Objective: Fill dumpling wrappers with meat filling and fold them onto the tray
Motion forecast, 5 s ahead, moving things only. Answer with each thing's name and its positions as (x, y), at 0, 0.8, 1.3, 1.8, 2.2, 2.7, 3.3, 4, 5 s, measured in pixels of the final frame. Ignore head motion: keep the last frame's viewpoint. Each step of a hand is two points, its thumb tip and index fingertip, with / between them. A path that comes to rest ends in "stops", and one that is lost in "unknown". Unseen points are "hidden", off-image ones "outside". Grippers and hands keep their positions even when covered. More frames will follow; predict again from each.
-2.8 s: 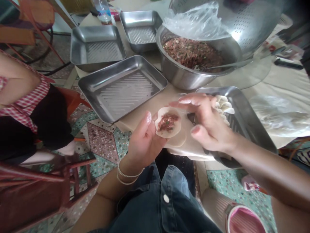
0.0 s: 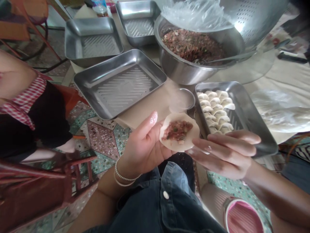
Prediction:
left hand: (157, 112)/(193, 117) (162, 115)/(188, 115) (162, 114)/(190, 116) (167, 122)/(186, 112) (166, 123)/(191, 113) (167, 125)/(182, 113) (165, 120)/(183, 113) (171, 126)/(189, 118) (168, 133)/(182, 108)
right hand: (197, 153)/(193, 157) (193, 142)/(189, 142) (188, 144)/(186, 147) (197, 139)/(192, 140) (189, 137)/(188, 135) (192, 140)/(192, 139) (191, 143)/(188, 141) (197, 149)/(186, 149) (187, 140)/(182, 135)

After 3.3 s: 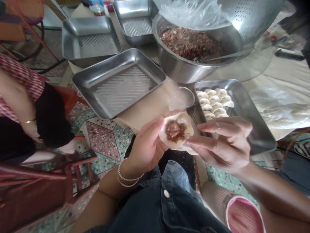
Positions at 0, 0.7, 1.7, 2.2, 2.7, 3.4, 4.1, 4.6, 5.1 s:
round dumpling wrapper with meat filling: (176, 131) (179, 132) (178, 131) (179, 119) (181, 119) (180, 123) (183, 120) (186, 122) (182, 128)
left hand: (165, 119)/(182, 111) (171, 125)/(188, 116) (168, 131)/(181, 106) (167, 131)/(185, 118) (173, 131)/(182, 102) (175, 125)/(174, 101) (202, 148)/(171, 101) (195, 143)/(195, 108) (198, 137)/(195, 106)
right hand: (191, 140)/(188, 139) (197, 146)/(186, 147) (187, 138)/(182, 133) (192, 119)/(188, 110) (192, 124)/(190, 118) (191, 122)/(187, 119) (188, 123)/(185, 120) (188, 124)/(188, 116) (189, 124)/(182, 124)

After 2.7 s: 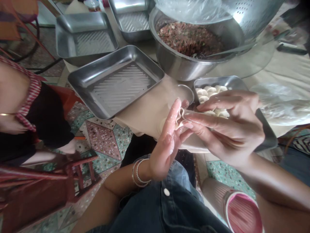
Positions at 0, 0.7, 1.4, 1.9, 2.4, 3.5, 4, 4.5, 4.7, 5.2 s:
round dumpling wrapper with meat filling: (180, 118) (179, 122) (181, 119) (185, 121) (181, 127) (181, 127) (183, 129) (186, 130) (180, 130) (174, 124)
left hand: (171, 131)/(181, 100) (173, 125)/(172, 99) (202, 148)/(170, 99) (195, 143)/(194, 107) (198, 137)/(194, 105) (164, 120)/(182, 108) (174, 130)/(182, 120) (182, 130)/(183, 126) (179, 127)/(180, 121) (170, 118)/(180, 117)
right hand: (191, 123)/(189, 117) (190, 121)/(186, 118) (188, 122)/(184, 120) (187, 123)/(187, 115) (188, 124)/(181, 123) (174, 165)/(169, 119) (172, 149)/(194, 112) (169, 155)/(195, 111) (165, 153)/(185, 111) (165, 157)/(192, 113)

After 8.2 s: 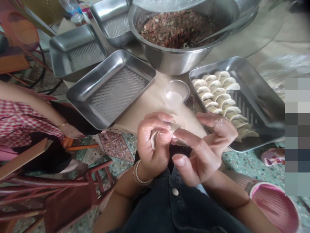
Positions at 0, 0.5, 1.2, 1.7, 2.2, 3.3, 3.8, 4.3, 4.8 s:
round dumpling wrapper with meat filling: (165, 132) (164, 129) (167, 128) (171, 138) (167, 135) (185, 149) (185, 144) (244, 90) (240, 91)
left hand: (164, 133)/(169, 129) (160, 131)/(164, 124) (163, 134)/(166, 118) (164, 125)/(180, 118) (163, 124)/(177, 118) (183, 123)/(215, 130) (186, 121)/(204, 120) (145, 109)/(158, 103) (149, 113)/(155, 105)
right hand: (180, 156)/(175, 129) (176, 152)/(176, 124) (173, 142)/(173, 122) (180, 136)/(179, 133) (182, 140)/(187, 131) (187, 158)/(184, 161) (190, 143)/(185, 138) (239, 89)/(237, 88) (238, 88)/(236, 86)

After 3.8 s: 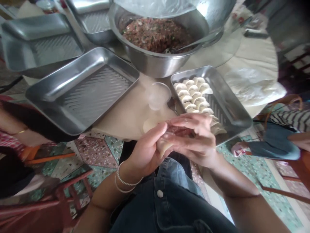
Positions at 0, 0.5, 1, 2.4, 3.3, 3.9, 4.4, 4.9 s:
round dumpling wrapper with meat filling: (165, 145) (213, 95) (211, 95) hidden (210, 97) stops
round dumpling wrapper: (152, 125) (152, 125) (152, 125) (159, 130) (141, 119) (141, 120) stops
long metal spoon: (197, 43) (197, 43) (197, 43) (197, 43) (185, 45) (193, 26) (179, 29) (178, 25)
left hand: (168, 123)/(183, 121) (126, 111)/(141, 105) (131, 115)/(137, 107) (151, 130)/(156, 127) (126, 112)/(135, 99) (124, 111)/(135, 101) (126, 112)/(135, 102) (127, 113)/(138, 102)
right hand: (172, 144)/(166, 139) (212, 94)/(210, 92) (211, 93)/(210, 91) (166, 116)/(165, 117) (191, 43)/(192, 35) (186, 19)/(189, 23) (172, 21)/(175, 38) (171, 4)/(189, 36)

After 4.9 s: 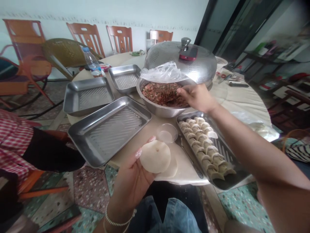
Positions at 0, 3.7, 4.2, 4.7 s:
round dumpling wrapper: (155, 157) (162, 162) (160, 160) (160, 163)
long metal spoon: (181, 93) (199, 149) (192, 121) (188, 103)
left hand: (144, 149)/(152, 139) (152, 151)/(168, 148) (148, 149)/(163, 144) (146, 154)/(163, 148)
right hand: (177, 88)/(189, 99) (214, 142)/(213, 143) unknown

